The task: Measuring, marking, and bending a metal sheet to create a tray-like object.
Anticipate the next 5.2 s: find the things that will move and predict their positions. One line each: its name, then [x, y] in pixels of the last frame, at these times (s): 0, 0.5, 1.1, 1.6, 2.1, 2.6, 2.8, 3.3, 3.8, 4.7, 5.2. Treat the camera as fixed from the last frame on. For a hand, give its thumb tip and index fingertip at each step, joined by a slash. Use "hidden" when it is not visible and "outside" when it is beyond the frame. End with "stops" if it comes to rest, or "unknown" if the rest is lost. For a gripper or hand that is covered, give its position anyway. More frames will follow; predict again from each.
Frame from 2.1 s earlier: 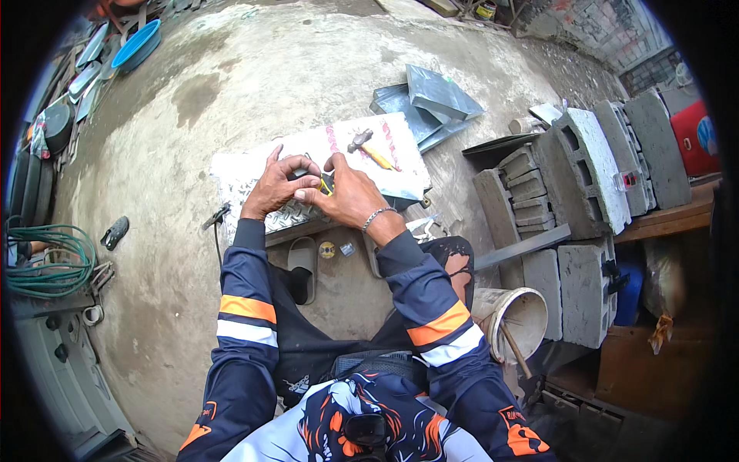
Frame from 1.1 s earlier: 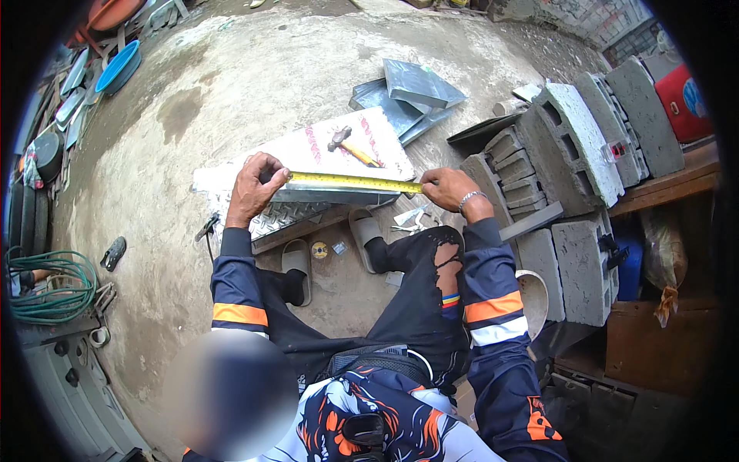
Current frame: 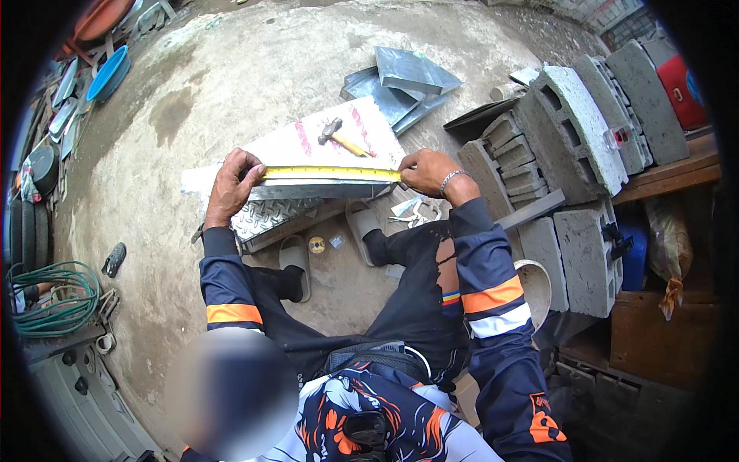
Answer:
yellow tape measure: [337, 173] [333, 172] [334, 170] [333, 171] [333, 170] [336, 169] [330, 170] [334, 157] stops
galvanized metal sheet with folded edges: [303, 187] [301, 188] [302, 188] [302, 189] [302, 190] [304, 187] [299, 190] [298, 181] [295, 173] [302, 179] [303, 178]
left hand: [263, 169]/[258, 170] [259, 168]/[255, 169] [260, 168]/[254, 169] [261, 168]/[254, 168] [261, 169]/[254, 168] [267, 168]/[262, 167] [260, 164]/[264, 161] [248, 150]/[254, 138] [246, 151]/[251, 149] [260, 158]/[258, 152] [258, 157]/[256, 150]
right hand: [407, 173]/[402, 173] [406, 170]/[399, 171] [407, 171]/[397, 169] [404, 172]/[400, 170] [399, 174]/[402, 171] [404, 172]/[408, 167] [403, 172]/[411, 166] [400, 160]/[406, 156] [402, 156]/[405, 152] stops

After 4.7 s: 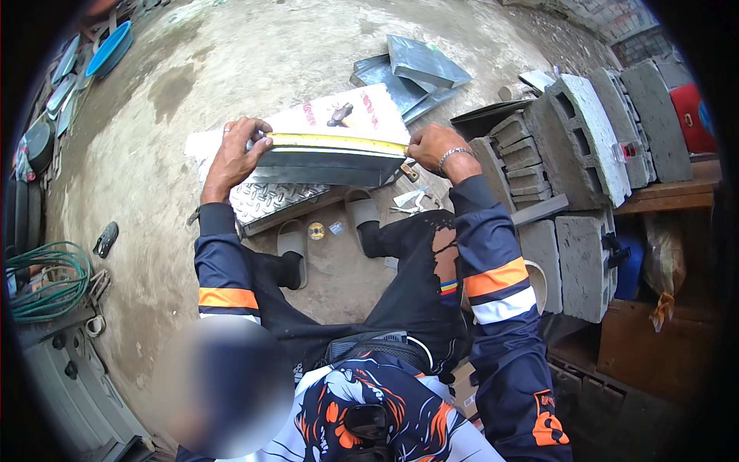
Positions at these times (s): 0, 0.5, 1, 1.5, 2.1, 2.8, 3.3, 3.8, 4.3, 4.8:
yellow tape measure: [343, 142] [344, 141] [347, 140] [347, 135] [345, 134] [349, 136] [345, 133] [350, 131] stops
left hand: [268, 140]/[266, 133] [266, 138]/[264, 130] [266, 137]/[265, 129] [264, 135]/[263, 127] [263, 134]/[263, 126] [265, 134]/[265, 126] [267, 132]/[266, 124] [255, 125]/[265, 113] [254, 137]/[255, 131] [257, 134]/[262, 128]

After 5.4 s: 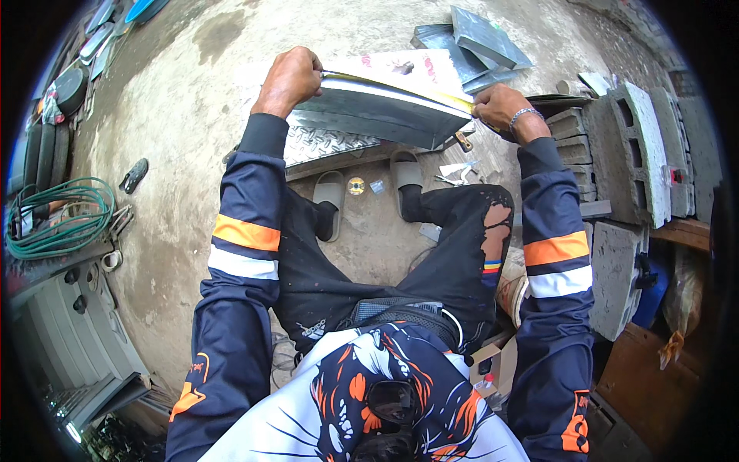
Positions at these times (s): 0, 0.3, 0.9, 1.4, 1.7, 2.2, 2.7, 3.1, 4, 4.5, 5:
yellow tape measure: [411, 89] [410, 90] [415, 96] [503, 118] [554, 254] [497, 291] [457, 313] [445, 286] [441, 295] stops
galvanized metal sheet with folded edges: [367, 110] [367, 110] [368, 113] [354, 115] [338, 128] [348, 130] [375, 118] [368, 110] [362, 114] [373, 119] [355, 129]
left hand: [313, 75]/[319, 73] [311, 78]/[317, 76] [297, 57]/[302, 50] [302, 76]/[312, 70] [297, 98]/[305, 87] [287, 102]/[299, 90] [267, 72]/[275, 63] [255, 61]/[262, 54] [247, 69]/[254, 63] [250, 65]/[258, 58] [233, 73]/[240, 65]
right hand: [477, 110]/[477, 108] [476, 110]/[476, 108] [479, 113]/[478, 112] [516, 152]/[512, 155] [555, 230]/[549, 224] [494, 285]/[484, 280] [459, 295]/[454, 297] [439, 277]/[450, 276] [476, 242]/[476, 243] [477, 245]/[486, 249] [474, 247]/[487, 249]

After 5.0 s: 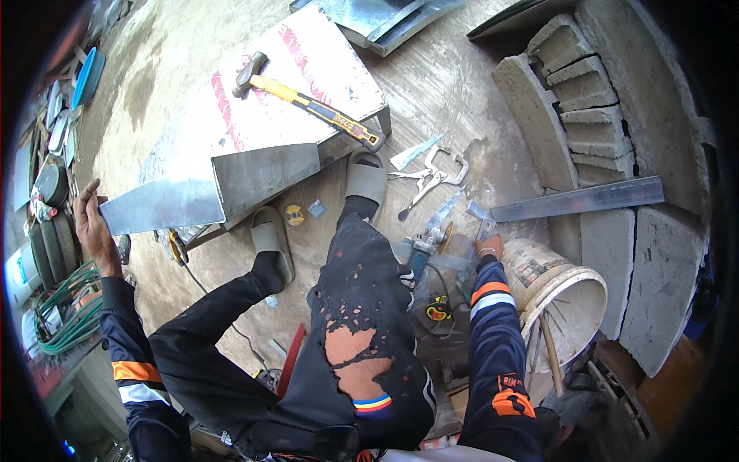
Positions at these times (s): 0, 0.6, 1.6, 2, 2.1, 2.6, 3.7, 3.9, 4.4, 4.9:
galvanized metal sheet with folded edges: [208, 188] [215, 186] [155, 212] [113, 237] [124, 250] [124, 250] [126, 236] [125, 235] [123, 228] [123, 221]
steel try square: [464, 260] [493, 240] hidden hidden [25, 289] [50, 282] hidden hidden hidden [25, 263]
left hand: [89, 197]/[92, 183] [97, 194]/[101, 179] [110, 189]/[112, 179] [69, 236]/[105, 185] [68, 245]/[98, 184] [77, 220]/[80, 198] [97, 245]/[111, 209] [100, 270]/[110, 232] [137, 279]/[106, 248] [141, 270]/[134, 245]
right hand: [474, 242]/[493, 239] [503, 213]/[529, 200] [674, 380]/[686, 326] [81, 205]/[92, 181] [80, 211]/[88, 192] [106, 192]/[103, 174] [170, 157]/[179, 146] [172, 146]/[181, 131] stops

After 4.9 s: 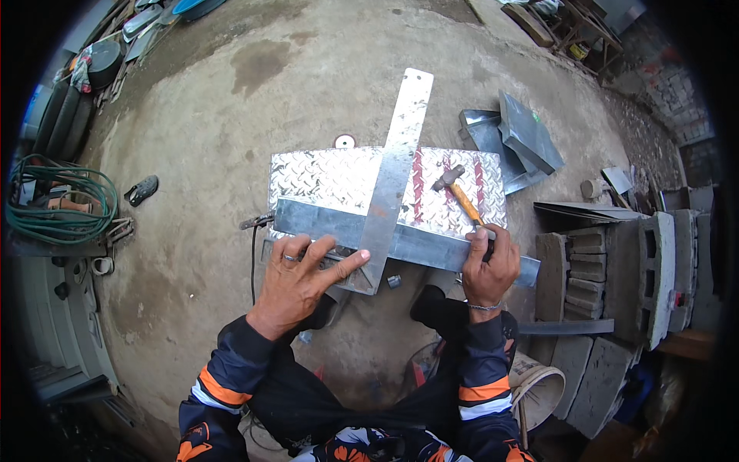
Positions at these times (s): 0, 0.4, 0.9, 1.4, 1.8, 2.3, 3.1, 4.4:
steel try square: [388, 196] [393, 191] [424, 237] [371, 231] [345, 176] [363, 181] [382, 184] [394, 183]
left hand: [318, 273]/[363, 256] [350, 282]/[376, 250] [345, 276]/[373, 250] [344, 290]/[359, 249] [321, 262]/[358, 249] [324, 261]/[358, 248] [343, 274]/[376, 261] [356, 283]/[388, 266]

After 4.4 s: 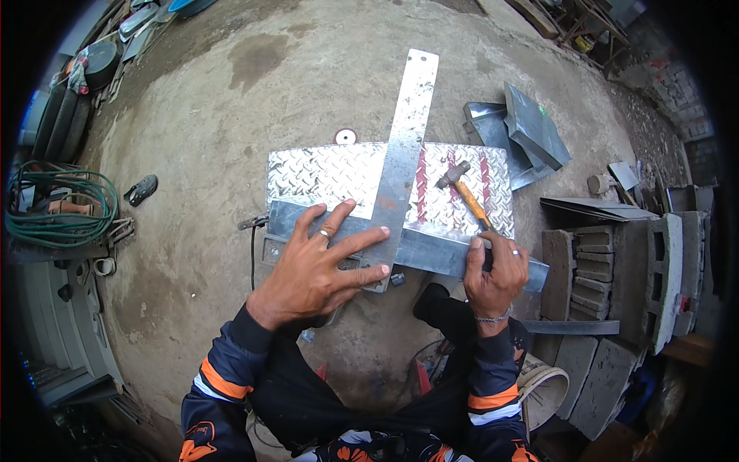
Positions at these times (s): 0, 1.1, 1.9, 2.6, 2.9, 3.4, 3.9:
small white marking chalk: hidden [425, 251] [407, 235] [413, 267] [408, 231] [500, 244] [565, 254]
right hand: [479, 241]/[483, 240] [427, 260]/[435, 245] [408, 242]/[413, 236] [416, 283]/[421, 278] [415, 242]/[421, 238] [398, 296]/[404, 291] [561, 271]/[560, 258]

